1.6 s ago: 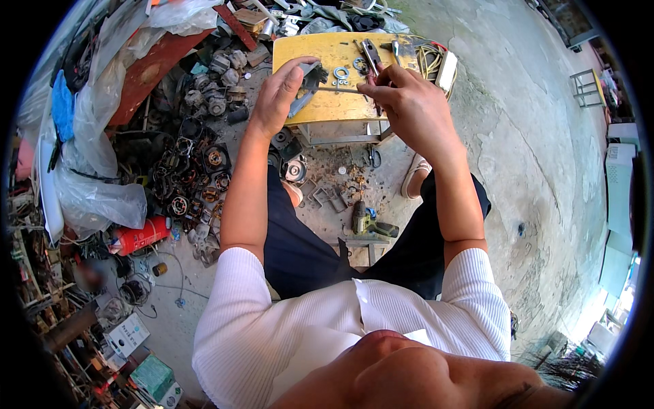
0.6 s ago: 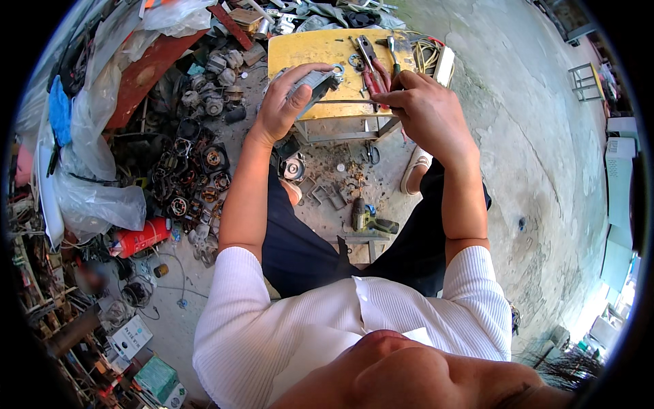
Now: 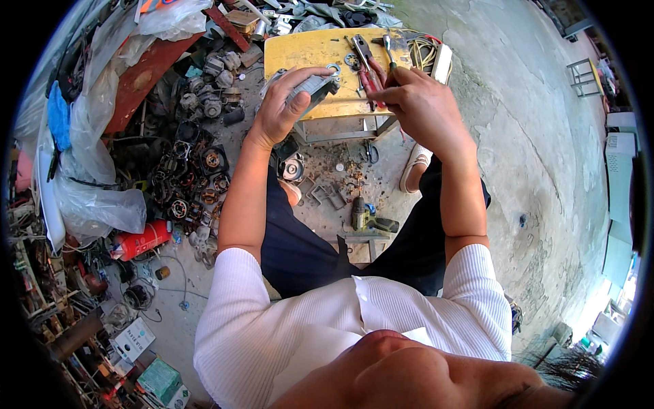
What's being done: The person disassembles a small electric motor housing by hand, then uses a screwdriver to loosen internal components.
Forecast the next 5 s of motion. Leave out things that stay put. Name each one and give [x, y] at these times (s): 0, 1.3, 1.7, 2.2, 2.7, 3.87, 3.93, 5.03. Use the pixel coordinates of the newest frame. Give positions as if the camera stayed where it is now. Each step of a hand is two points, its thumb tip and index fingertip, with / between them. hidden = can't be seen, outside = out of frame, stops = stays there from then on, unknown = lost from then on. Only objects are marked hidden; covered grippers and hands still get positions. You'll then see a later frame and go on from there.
black-handled screwdriver: [366, 100] [357, 79] [379, 48] [375, 57] [331, 64] [320, 101] [320, 101] [309, 108]
gray metal motor end cover: [314, 91] [256, 119] hidden hidden hidden hidden hidden hidden
square blue-gray motor end cover: [274, 82] [274, 82] [284, 90] [281, 75] [239, 83] [236, 91] stops
left hand: [306, 95]/[327, 74] [242, 106]/[244, 110] [296, 107]/[260, 76] [277, 88]/[267, 61] [216, 77]/[255, 53] [213, 71]/[262, 51] [214, 71]/[261, 52] [210, 70]/[257, 49]
right hand: [394, 101]/[373, 91] [394, 96]/[377, 76] [390, 70]/[387, 51] [382, 60]/[368, 50] [351, 84]/[339, 59] [345, 114]/[327, 98] [344, 113]/[327, 97] [339, 117]/[309, 104]

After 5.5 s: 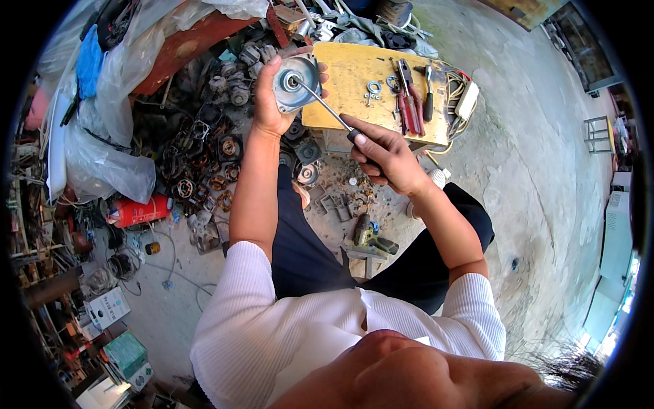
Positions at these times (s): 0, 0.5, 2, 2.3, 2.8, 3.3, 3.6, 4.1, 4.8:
black-handled screwdriver: [342, 123] [335, 117] [409, 118] [407, 119] [406, 120] [409, 120] [408, 119] [404, 117] [394, 114]
square blue-gray motor end cover: [296, 82] [309, 85] [350, 94] [350, 97] [350, 98] [349, 97] [349, 96] [344, 89] [334, 82]
thin slotted spring washer: hidden hidden [346, 94] [346, 95] [346, 97] [346, 95] [346, 95] [339, 89] [331, 80]
left hand: [272, 57]/[311, 51] [287, 60]/[314, 58] [337, 58]/[372, 74] [340, 61]/[371, 74] [344, 65]/[372, 77] [341, 62]/[371, 74] [338, 60]/[371, 72] [323, 54]/[362, 65] [305, 50]/[349, 55]
right hand: [359, 138]/[343, 120] [348, 144]/[339, 120] [431, 133]/[420, 121] [428, 133]/[417, 122] [425, 134]/[414, 123] [428, 133]/[417, 123] [425, 133]/[415, 123] [423, 122]/[408, 118] [414, 119]/[394, 113]

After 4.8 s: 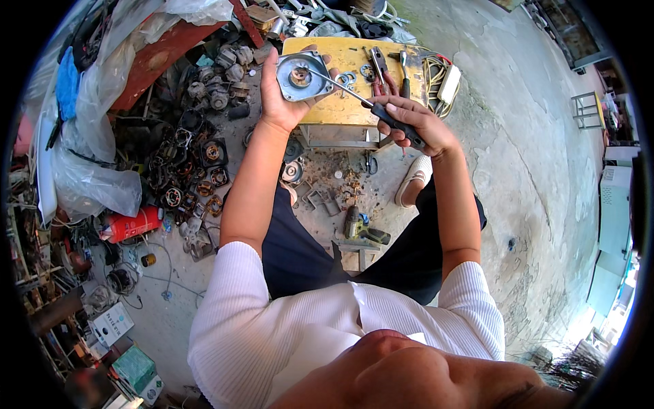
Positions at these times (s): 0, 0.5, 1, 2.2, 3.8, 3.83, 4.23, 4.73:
black-handled screwdriver: [368, 103] [388, 91] [399, 107] [336, 107] [375, 60] [373, 72] [353, 97] [349, 95]
square blue-gray motor end cover: [304, 77] [313, 87] [334, 93] [337, 112] [311, 86] [307, 86] [300, 79] [301, 78]
thin slotted spring washer: [300, 76] [326, 50] hidden [345, 80] stops
left hand: [271, 49]/[317, 48] [299, 54]/[321, 64] [323, 56]/[353, 74] [330, 72]/[357, 83] [289, 58]/[321, 63] [284, 57]/[316, 61] [272, 55]/[307, 54] [271, 57]/[307, 53]
right hand: [388, 107]/[367, 102] [408, 98]/[390, 91] [409, 108]/[399, 108] [348, 119]/[346, 105] [381, 86]/[376, 65] [379, 93]/[371, 68] [373, 116]/[355, 95] [367, 116]/[351, 95]

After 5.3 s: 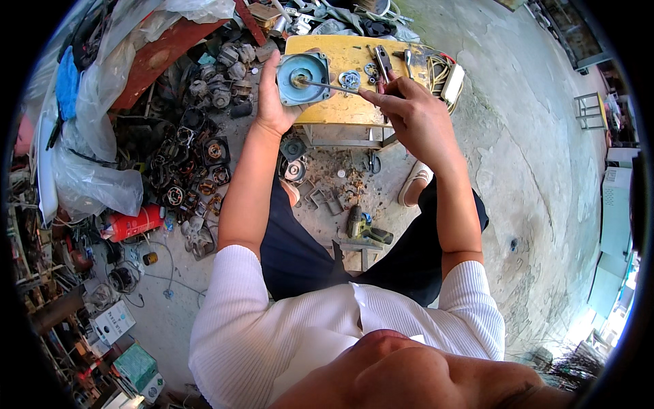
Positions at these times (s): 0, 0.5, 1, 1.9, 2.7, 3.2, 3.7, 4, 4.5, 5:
black-handled screwdriver: [360, 93] [360, 94] [368, 91] [367, 103] [415, 80] [393, 131] [399, 140] [397, 157] [384, 174] [367, 178]
square blue-gray motor end cover: [302, 79] [309, 88] [307, 87] [307, 85] [319, 98] [320, 117] [296, 142] [291, 149] stops
left hand: [272, 51]/[315, 52] [286, 54]/[323, 54] [289, 55]/[323, 60] [284, 52]/[321, 54] [298, 65]/[333, 71] [325, 89]/[344, 97] [355, 198]/[343, 192] [290, 152]/[295, 161] [260, 127]/[267, 129] [272, 120]/[271, 122]
right hand: [394, 107]/[366, 93] [394, 108]/[367, 95] [405, 108]/[375, 90] [395, 118]/[372, 100] [435, 108]/[423, 80] [413, 140]/[398, 126] [421, 148]/[413, 138] [416, 167]/[405, 153] [394, 178]/[385, 173] [380, 189]/[367, 177]

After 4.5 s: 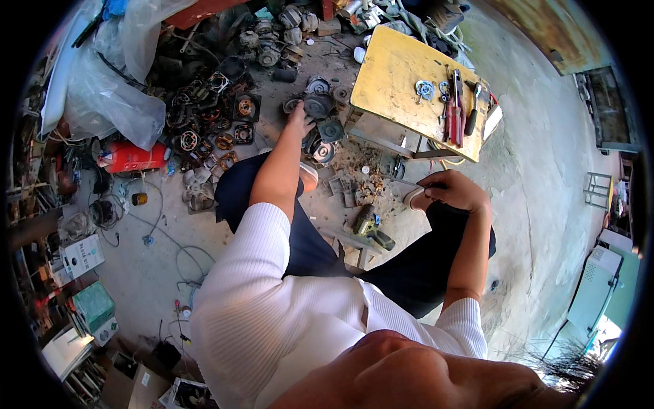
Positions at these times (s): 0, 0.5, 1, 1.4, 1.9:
black-handled screwdriver: [421, 185] [402, 183] [375, 158] [419, 104] [490, 92]
left hand: [299, 99]/[304, 103] [317, 97]/[313, 98] [336, 148]/[319, 147] [296, 115]/[287, 115] [278, 80]/[269, 85]
right hand: [430, 193]/[421, 184] [412, 198]/[401, 182] [384, 176]/[374, 151] [424, 129]/[424, 105] [484, 109]/[490, 99]

